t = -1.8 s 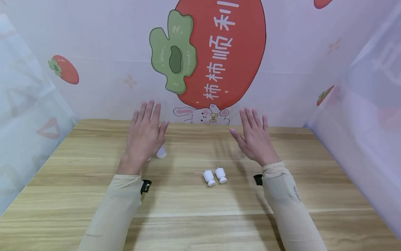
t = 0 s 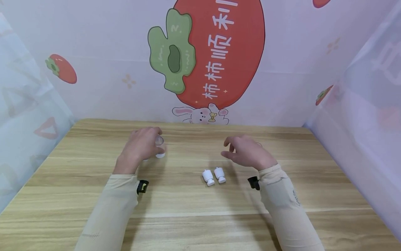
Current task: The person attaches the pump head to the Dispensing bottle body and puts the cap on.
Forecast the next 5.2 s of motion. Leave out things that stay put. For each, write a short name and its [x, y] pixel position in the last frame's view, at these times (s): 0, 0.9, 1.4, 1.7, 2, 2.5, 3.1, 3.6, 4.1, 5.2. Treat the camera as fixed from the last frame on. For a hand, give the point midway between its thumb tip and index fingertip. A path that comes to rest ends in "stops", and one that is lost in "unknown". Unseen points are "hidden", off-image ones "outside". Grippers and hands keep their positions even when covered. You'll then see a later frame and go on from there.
clear dispensing bottle body: [160, 146] [162, 145] [166, 134] [169, 130] [172, 128] [174, 128] [175, 131] [178, 134] [179, 136] [186, 139]
white pump head: [220, 175] [220, 175] [220, 175] [220, 175] [221, 174] [220, 171] [220, 170] [220, 168] [220, 162] [221, 149]
left hand: [158, 143] [159, 142] [164, 135] [169, 131] [172, 130] [175, 129] [176, 131] [178, 135] [177, 138] [182, 142]
right hand: [221, 152] [217, 174] [217, 175] [217, 175] [218, 174] [217, 172] [217, 172] [216, 171] [216, 164] [216, 151]

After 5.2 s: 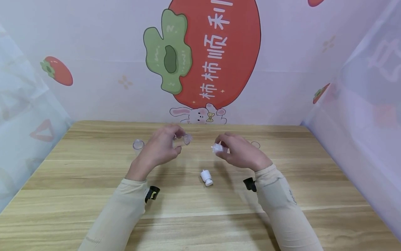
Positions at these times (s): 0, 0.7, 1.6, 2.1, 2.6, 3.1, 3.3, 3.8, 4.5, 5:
clear dispensing bottle body: [182, 139] [188, 145] [191, 147] [192, 148] stops
white pump head: [219, 149] [219, 143] [216, 141] [215, 141] [213, 141] [211, 141] stops
left hand: [180, 143] [185, 149] [187, 151] [189, 151] [190, 151] [192, 151] [192, 151] [193, 152] [194, 152] [196, 150]
right hand: [214, 151] [213, 146] [210, 145] [208, 144] [207, 143] [206, 144] [205, 145] stops

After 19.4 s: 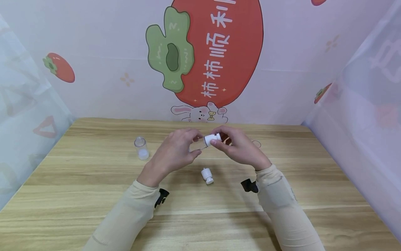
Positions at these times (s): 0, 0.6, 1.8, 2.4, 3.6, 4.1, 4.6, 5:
clear plastic cap: hidden hidden [242, 147] [241, 147] [238, 139] [233, 129] [229, 127] [225, 128]
right hand: [207, 141] [211, 139] [236, 143] [236, 145] [236, 135] [235, 127] [232, 124] [227, 126]

